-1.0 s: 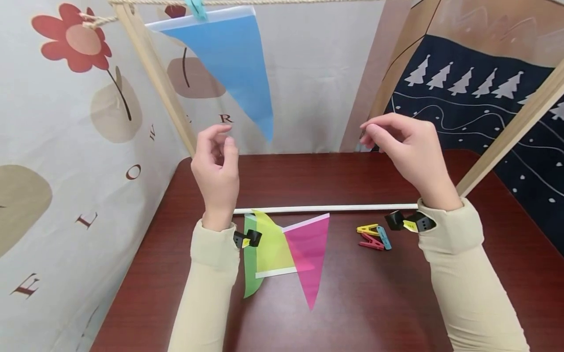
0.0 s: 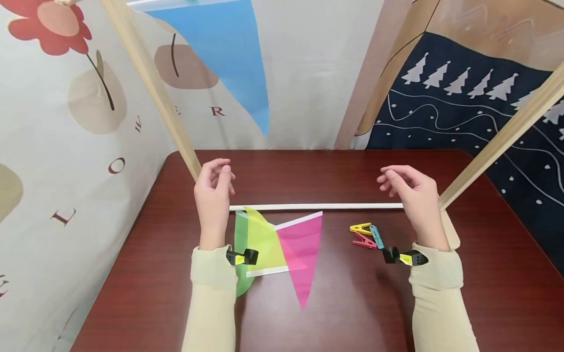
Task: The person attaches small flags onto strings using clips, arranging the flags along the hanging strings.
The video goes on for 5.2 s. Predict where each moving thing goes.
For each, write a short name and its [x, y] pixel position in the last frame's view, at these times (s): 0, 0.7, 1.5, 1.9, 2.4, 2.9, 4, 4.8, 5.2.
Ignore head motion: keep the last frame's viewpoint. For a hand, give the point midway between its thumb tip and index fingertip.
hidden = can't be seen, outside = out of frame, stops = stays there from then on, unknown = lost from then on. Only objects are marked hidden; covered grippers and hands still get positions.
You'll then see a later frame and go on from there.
left hand: [222, 165] [239, 182] [237, 189] [232, 188] [237, 192] [245, 196] [252, 203] [262, 210] [264, 213]
right hand: [379, 171] [377, 190] [378, 202] [372, 209] [370, 213] [370, 215] [370, 221] [369, 222] [367, 224]

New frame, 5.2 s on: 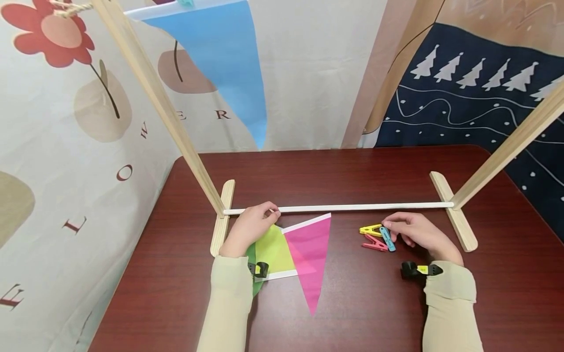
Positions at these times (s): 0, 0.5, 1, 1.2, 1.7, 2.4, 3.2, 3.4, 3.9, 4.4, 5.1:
left hand: [271, 214] [274, 216] [276, 218] [276, 219] [276, 220] [279, 222] [282, 224] [283, 226] [285, 228] [287, 228] [289, 224]
right hand: [377, 224] [376, 228] [376, 229] [376, 230] [374, 230] [371, 231] [368, 233] [368, 233] [367, 235] [369, 236] [371, 233]

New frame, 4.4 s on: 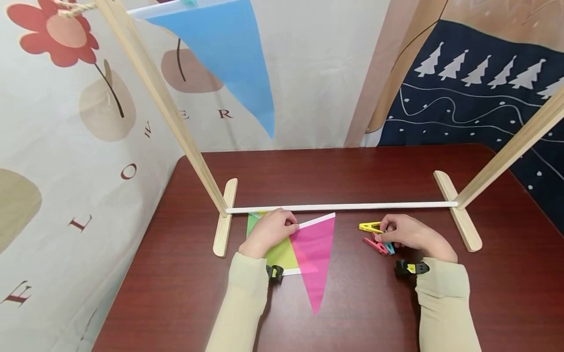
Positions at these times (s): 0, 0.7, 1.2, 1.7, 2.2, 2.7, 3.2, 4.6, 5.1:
right hand: [372, 236] [373, 232] [372, 229] [375, 225] [371, 222] stops

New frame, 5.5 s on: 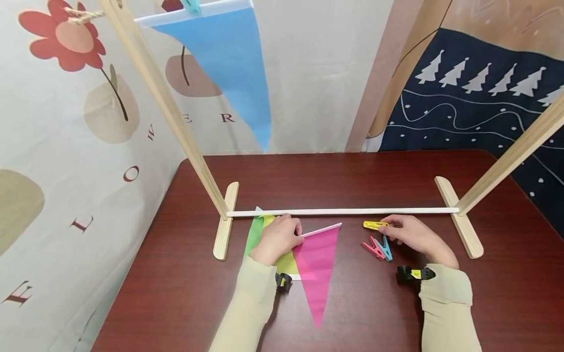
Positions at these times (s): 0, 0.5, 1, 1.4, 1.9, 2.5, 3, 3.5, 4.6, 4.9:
pink triangular flag: [317, 263] [319, 268] [312, 266] [308, 267] [308, 265] [313, 254] [310, 243] [316, 233] [307, 223] [304, 225]
yellow clothespin: [375, 226] [376, 225] [376, 226] [377, 225] [378, 223] [380, 222] [381, 220] [376, 214] [366, 216] [365, 216]
left hand: [292, 241] [294, 242] [293, 239] [293, 237] [292, 234] [289, 227] [287, 219] [289, 212] [285, 207] [283, 208]
right hand: [372, 227] [373, 227] [374, 228] [377, 226] [380, 226] [382, 225] [383, 223] [375, 218] [365, 218] [364, 218]

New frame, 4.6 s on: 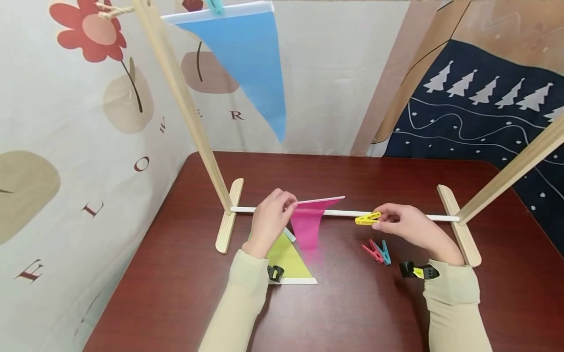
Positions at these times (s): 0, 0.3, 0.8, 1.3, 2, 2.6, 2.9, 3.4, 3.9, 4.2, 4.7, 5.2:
yellow clothespin: [368, 218] [367, 218] [366, 218] [363, 215] [365, 211] [365, 205] [359, 202] [358, 199] [358, 197] [358, 199] [344, 207] [342, 206]
right hand: [367, 220] [365, 220] [364, 219] [361, 217] [363, 212] [365, 204] [359, 202] [356, 200] [356, 199] [355, 201] [340, 212] [336, 211]

